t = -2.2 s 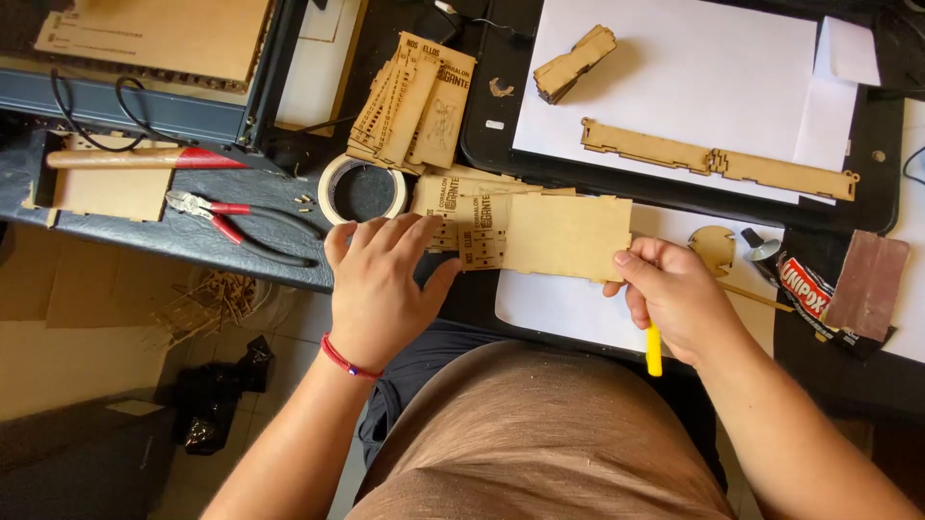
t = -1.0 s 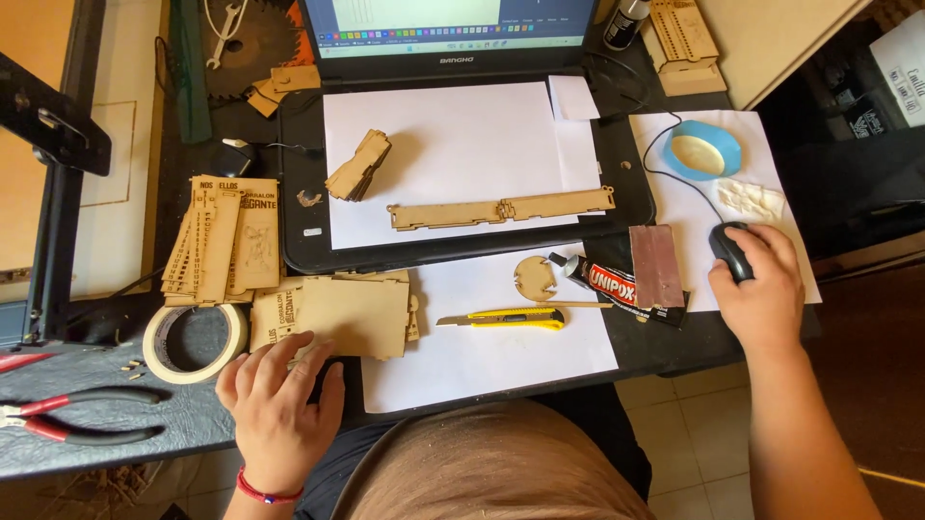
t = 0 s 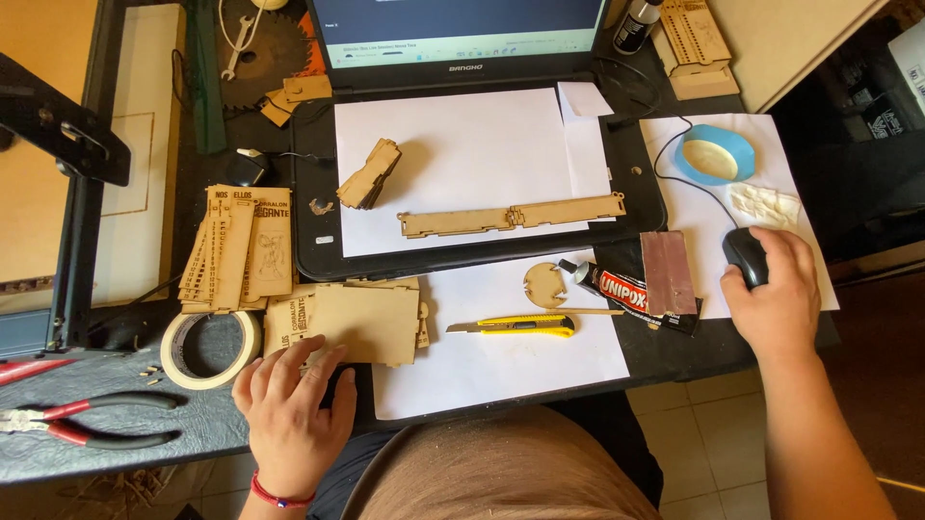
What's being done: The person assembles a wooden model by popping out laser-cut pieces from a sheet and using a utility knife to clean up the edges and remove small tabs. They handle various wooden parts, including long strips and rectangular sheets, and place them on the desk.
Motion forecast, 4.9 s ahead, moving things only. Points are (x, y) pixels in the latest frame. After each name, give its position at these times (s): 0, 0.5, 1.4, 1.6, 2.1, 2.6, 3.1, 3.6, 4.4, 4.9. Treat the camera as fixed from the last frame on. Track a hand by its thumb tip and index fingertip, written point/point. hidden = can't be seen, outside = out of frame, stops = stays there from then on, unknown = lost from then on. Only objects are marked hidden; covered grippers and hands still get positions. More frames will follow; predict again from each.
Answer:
stack of short wooden strips: (370, 173) (370, 173) (370, 173) (372, 169) (375, 166) (349, 220) (355, 233) stops
left hand: (345, 367)/(341, 350) (348, 366)/(341, 352) (362, 177)/(341, 129) (384, 191)/(365, 143) (365, 192)/(363, 137) (341, 244)/(346, 178) (344, 208)/(361, 158) (367, 184)/(361, 143) (370, 233)/(359, 195) (385, 255)/(374, 197)

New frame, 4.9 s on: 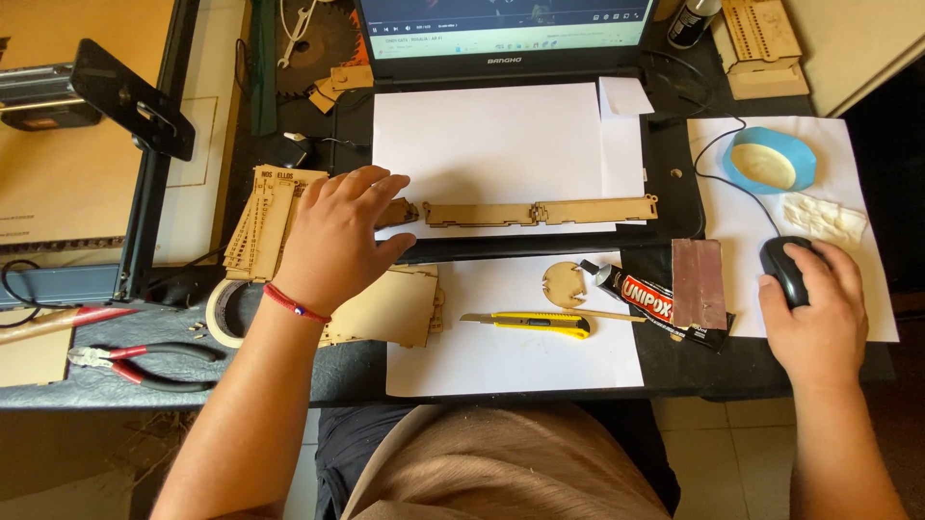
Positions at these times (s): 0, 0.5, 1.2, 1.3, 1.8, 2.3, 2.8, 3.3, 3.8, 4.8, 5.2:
plain rectangular wooden panel: (384, 306) (384, 306) (384, 306) (384, 306) (384, 306) (384, 306) (384, 306) (384, 306) (384, 306) (387, 301) (342, 289)
left hand: (409, 239)/(402, 183) (389, 245)/(394, 195) (376, 236)/(386, 194) (381, 235)/(379, 183) (358, 311)/(351, 276) (390, 344)/(397, 338) (387, 340)/(395, 332) (375, 352)/(368, 299) (391, 344)/(385, 283) (387, 332)/(383, 312) (264, 335)/(203, 266)
right hand: (772, 281)/(789, 250) (771, 281)/(789, 248) (771, 281)/(788, 248) (770, 282)/(788, 249) (774, 284)/(791, 252) (786, 285)/(798, 255) (779, 286)/(813, 241) (779, 281)/(817, 247) (667, 356)/(671, 335) (435, 332)/(424, 320) (421, 321)/(426, 331)

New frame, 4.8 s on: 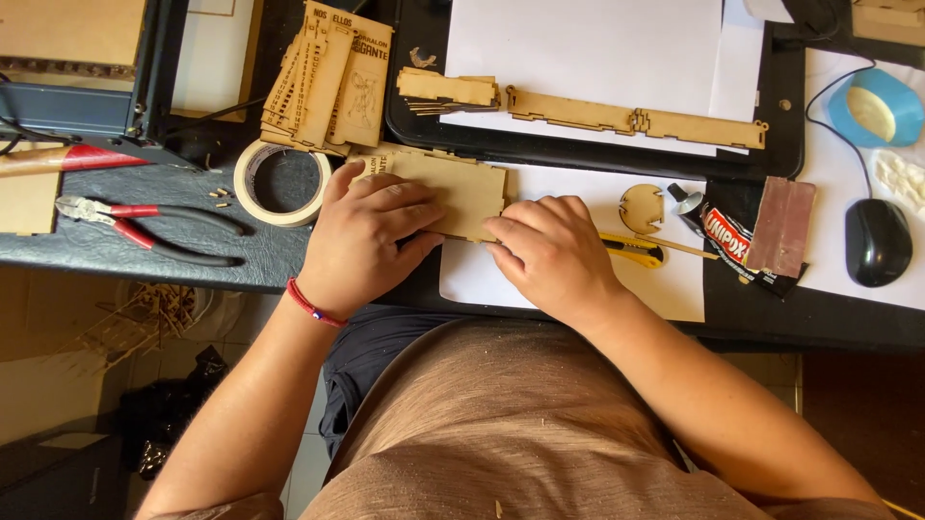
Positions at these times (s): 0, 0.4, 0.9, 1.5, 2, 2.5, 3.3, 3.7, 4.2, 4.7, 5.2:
yellow utility knife: (619, 246) (619, 246) (593, 232) (409, 333) (354, 350) (394, 385) (436, 350) (453, 321) (476, 281) (496, 394) (429, 409)
plain rectangular wooden panel: (448, 198) (431, 164) (262, 273) (245, 354) (200, 394) (184, 404) (200, 411) (245, 402) (289, 383) (289, 416) (294, 442)
left hand: (441, 234)/(441, 210) (337, 203)/(254, 107) (293, 313)/(316, 247) (271, 399)/(320, 326) (228, 437)/(279, 363) (215, 445)/(268, 374) (246, 439)/(243, 375) (278, 439)/(297, 392) (217, 469)/(247, 443) (234, 395)/(267, 382) (249, 423)/(272, 411)
right hand: (495, 241)/(487, 225) (521, 217)/(517, 231) (580, 249)/(576, 220) (368, 466)/(353, 323) (273, 497)/(286, 367) (279, 474)/(343, 418) (339, 390)/(365, 366) (312, 423)/(376, 425) (381, 318)/(414, 306) (397, 480)/(427, 417) (351, 451)/(361, 437)

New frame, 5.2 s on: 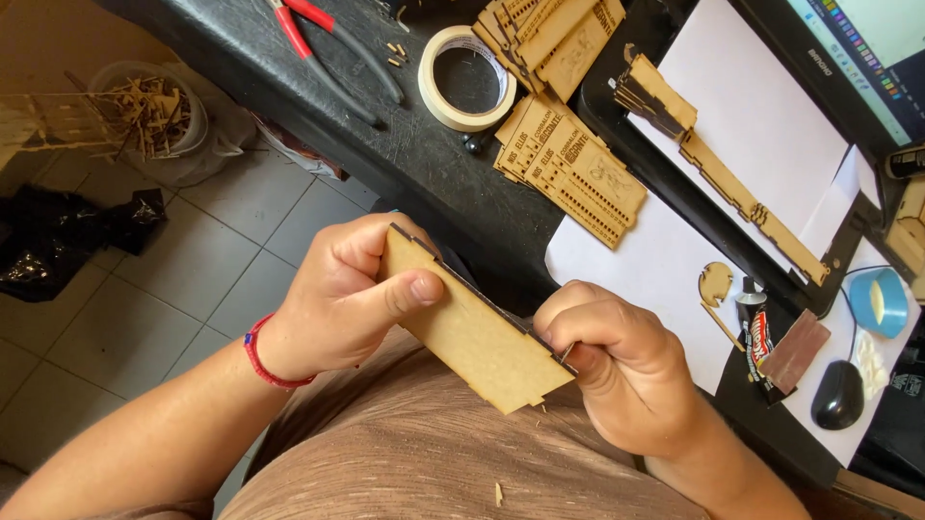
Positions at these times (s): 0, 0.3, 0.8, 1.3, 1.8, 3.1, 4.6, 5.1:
yellow utility knife: (567, 354) (567, 363) (567, 381) (586, 378) (607, 360) (609, 358) (646, 419) (704, 452)
plain rectangular wooden panel: (477, 321) (473, 324) (472, 327) (477, 332) (468, 387) (509, 428) (585, 435) (584, 425)
left hand: (437, 280)/(425, 282) (437, 285)/(428, 285) (438, 294)/(423, 295) (443, 300)/(427, 300) (473, 384)/(459, 337) (537, 456)/(492, 380) (553, 462)/(563, 442) (555, 453)/(548, 439)
right hand: (576, 353)/(547, 347) (575, 370)/(545, 361) (569, 420)/(534, 376) (549, 440)/(554, 366) (625, 362)/(562, 346) (608, 350)/(575, 351) (742, 519)/(604, 413) (729, 497)/(664, 447)

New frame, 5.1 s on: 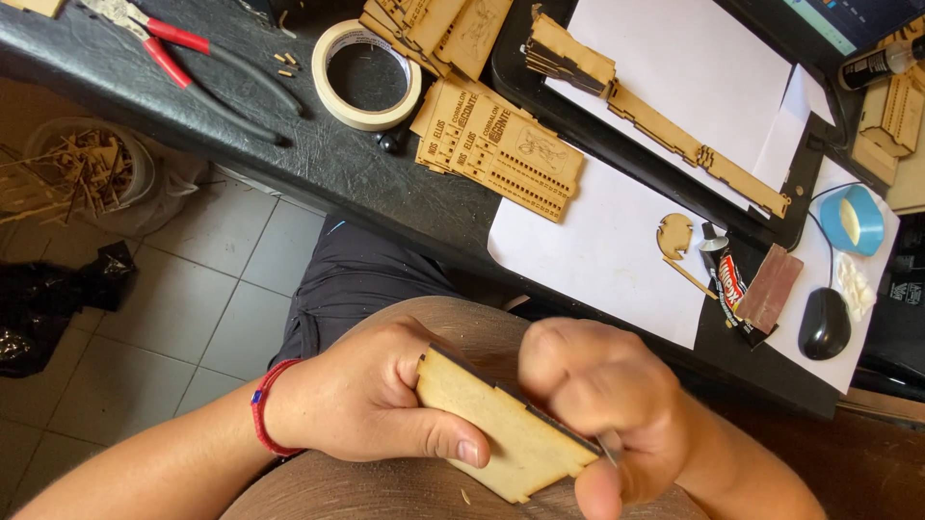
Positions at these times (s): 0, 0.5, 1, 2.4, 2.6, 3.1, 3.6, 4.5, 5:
yellow utility knife: (607, 443) (689, 438) (735, 401) hidden hidden (654, 300) (658, 312) (665, 331) (642, 347)
plain rectangular wooden panel: (504, 426) (529, 415) (532, 196) (517, 159) stops
narrow wooden strip with ring tab: hidden hidden hidden (647, 243) (647, 277) (642, 303) (654, 279) (629, 287) (622, 288)
left hand: (476, 462)/(483, 442) (528, 456)/(494, 430) (508, 234)/(481, 193) (621, 290)/(621, 248) (608, 255)/(602, 231) (649, 251)/(647, 264) (652, 258)/(665, 261) (633, 255)/(642, 244) (620, 267)/(639, 268)
right hand: (607, 501)/(584, 437) (626, 422)/(606, 395) (725, 378)/(731, 414) (643, 252)/(617, 246) (643, 260)/(627, 294) (623, 281)/(601, 317) (637, 289)/(640, 327) (631, 303)/(636, 316) (621, 309)/(637, 322)

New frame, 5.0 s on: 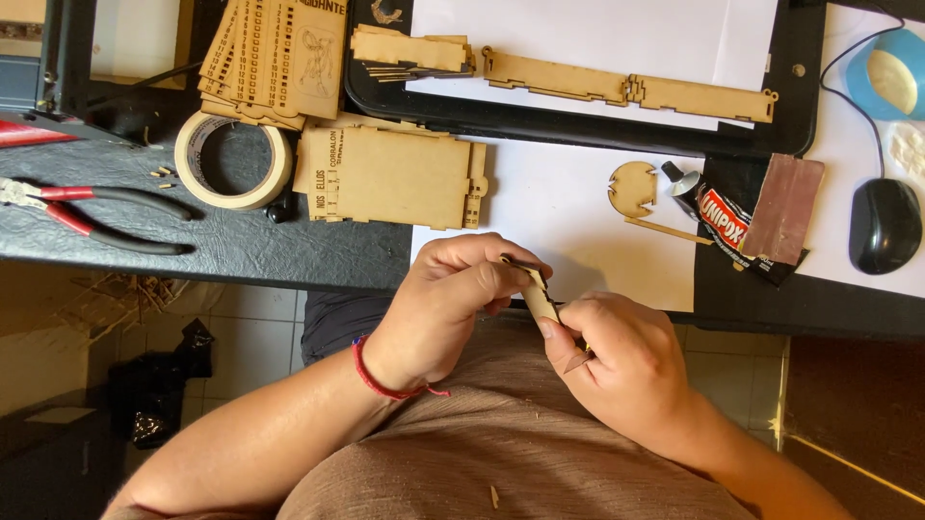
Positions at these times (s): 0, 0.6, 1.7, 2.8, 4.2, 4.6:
yellow utility knife: (581, 354) (663, 332) (572, 348) (510, 279) hidden hidden
narrow wooden strip with ring tab: (538, 296) (605, 309) (521, 310) (456, 372) (471, 384) (465, 388)
left hand: (524, 278)/(544, 273) (432, 258)/(469, 242) (502, 293)/(550, 269) (449, 282)/(470, 355) (463, 295)/(471, 361) (469, 308)/(444, 361)
right hand: (552, 315)/(569, 327) (612, 320)/(618, 334) (529, 322)/(549, 338) (506, 273)/(498, 267) (542, 306)/(513, 300) (540, 312)/(523, 309)

